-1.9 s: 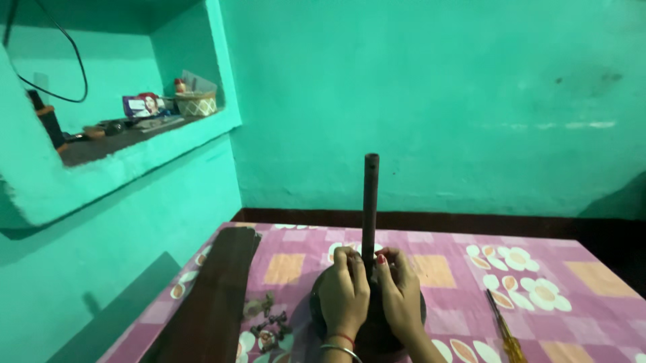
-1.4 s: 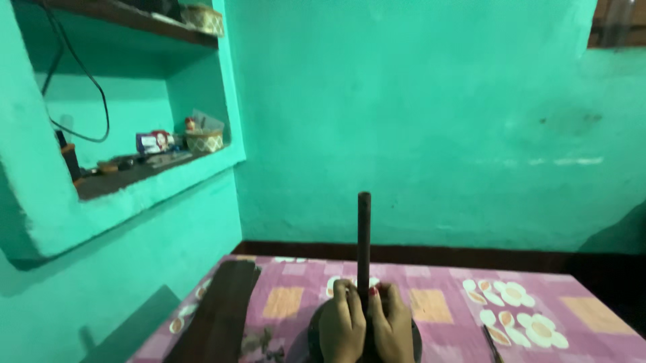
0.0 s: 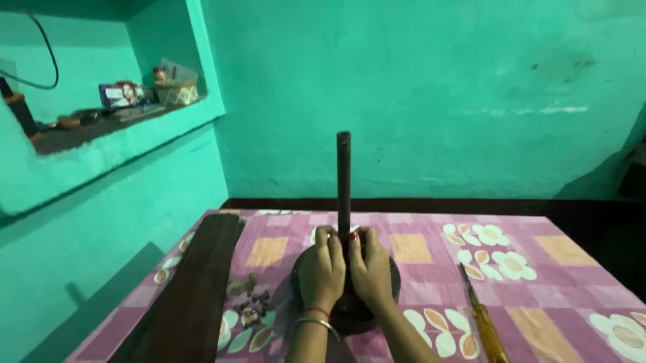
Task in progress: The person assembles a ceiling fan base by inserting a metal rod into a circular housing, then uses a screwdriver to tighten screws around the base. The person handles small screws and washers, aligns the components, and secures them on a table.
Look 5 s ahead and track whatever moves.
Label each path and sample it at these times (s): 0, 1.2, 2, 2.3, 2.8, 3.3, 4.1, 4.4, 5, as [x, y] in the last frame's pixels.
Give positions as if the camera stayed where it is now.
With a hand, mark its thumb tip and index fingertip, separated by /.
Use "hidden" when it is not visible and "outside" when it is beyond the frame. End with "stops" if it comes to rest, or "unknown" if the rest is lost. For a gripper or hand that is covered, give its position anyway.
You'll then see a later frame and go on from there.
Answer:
left hand: [335, 235]/[334, 232] [294, 158]/[311, 178] [305, 219]/[328, 228] [327, 224]/[340, 235] [334, 234]/[336, 235] stops

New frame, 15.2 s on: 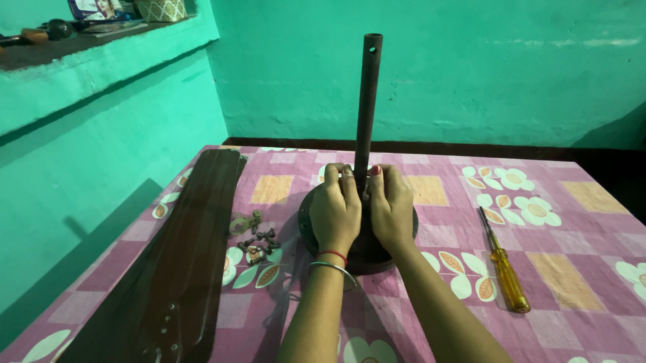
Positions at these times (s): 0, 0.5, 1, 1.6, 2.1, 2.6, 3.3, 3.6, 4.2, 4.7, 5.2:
long dark bolt: hidden [359, 173] [351, 172] [318, 179] [253, 213] [267, 214] [265, 223] stops
left hand: [349, 169]/[348, 171] [349, 169]/[347, 173] [346, 170]/[344, 172] [306, 176]/[314, 179] [252, 214]/[250, 212] [264, 219]/[262, 210] [263, 223]/[260, 220] [261, 223]/[260, 217] [297, 215]/[293, 204] [302, 218]/[302, 203] [302, 219]/[303, 200]
right hand: [376, 170]/[370, 174] [375, 171]/[370, 172] [383, 172]/[384, 170] [337, 200]/[339, 190] [324, 217]/[306, 208] [292, 215]/[289, 214] [280, 220]/[282, 221] [285, 215]/[289, 219] [339, 233]/[330, 221] [393, 221]/[389, 201] [397, 218]/[392, 201]

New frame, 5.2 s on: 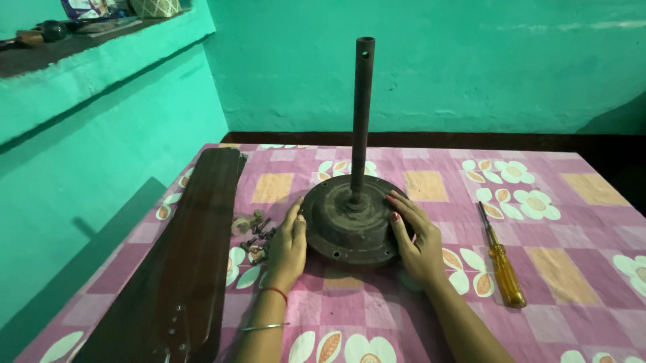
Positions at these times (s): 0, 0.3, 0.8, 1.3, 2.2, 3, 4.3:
left hand: [300, 218]/[301, 199] [297, 217]/[302, 200] [298, 217]/[301, 200] [296, 213]/[306, 198] [292, 206]/[304, 192] [345, 257]/[309, 195] [298, 220]/[303, 205]
right hand: [394, 216]/[389, 198] [395, 216]/[389, 199] [403, 189]/[391, 194] [369, 151]/[351, 187] [363, 153]/[345, 177] [385, 273]/[409, 190] [362, 156]/[353, 189]

